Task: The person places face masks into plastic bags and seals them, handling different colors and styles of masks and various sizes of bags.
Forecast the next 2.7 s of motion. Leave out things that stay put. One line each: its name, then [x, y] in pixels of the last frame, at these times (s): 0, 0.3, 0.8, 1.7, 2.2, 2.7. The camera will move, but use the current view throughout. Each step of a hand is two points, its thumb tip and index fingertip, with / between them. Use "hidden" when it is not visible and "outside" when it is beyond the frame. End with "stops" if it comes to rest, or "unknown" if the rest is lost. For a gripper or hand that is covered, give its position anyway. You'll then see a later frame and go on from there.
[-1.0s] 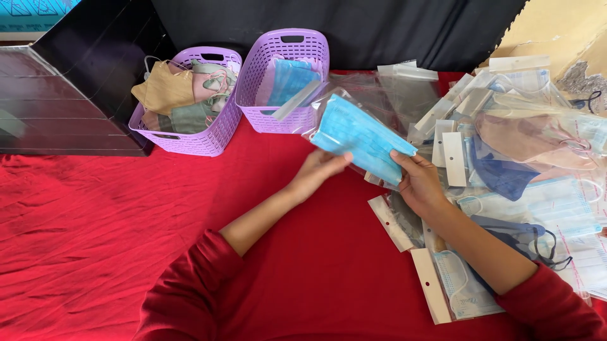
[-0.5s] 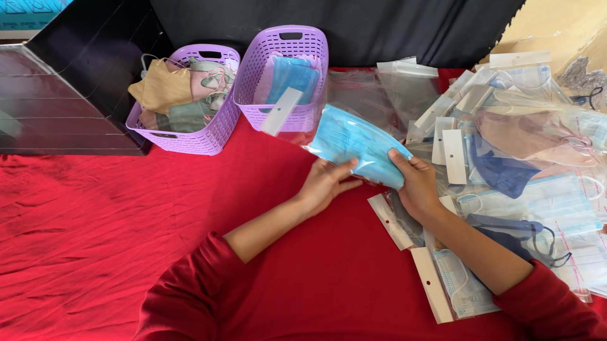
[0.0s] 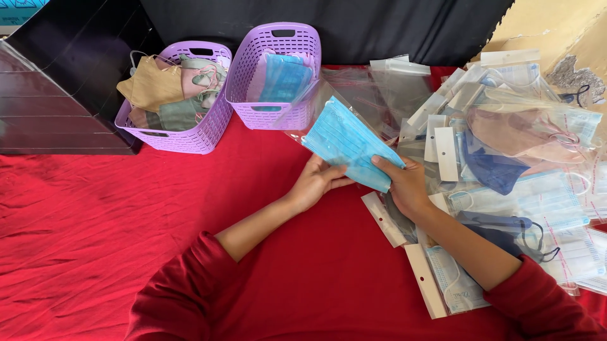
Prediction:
blue surgical mask in clear plastic bag: [345, 140] [344, 141] [341, 140] [323, 133] [362, 136] hidden
left hand: [347, 167]/[347, 143] [358, 164]/[363, 154] [351, 159]/[356, 153] [325, 142]/[330, 147] [344, 159]/[353, 152] [348, 176]/[358, 161]
right hand: [371, 156]/[373, 157] [370, 156]/[373, 157] [370, 154]/[371, 156] [377, 157]/[373, 138] [434, 122]/[442, 97] unknown

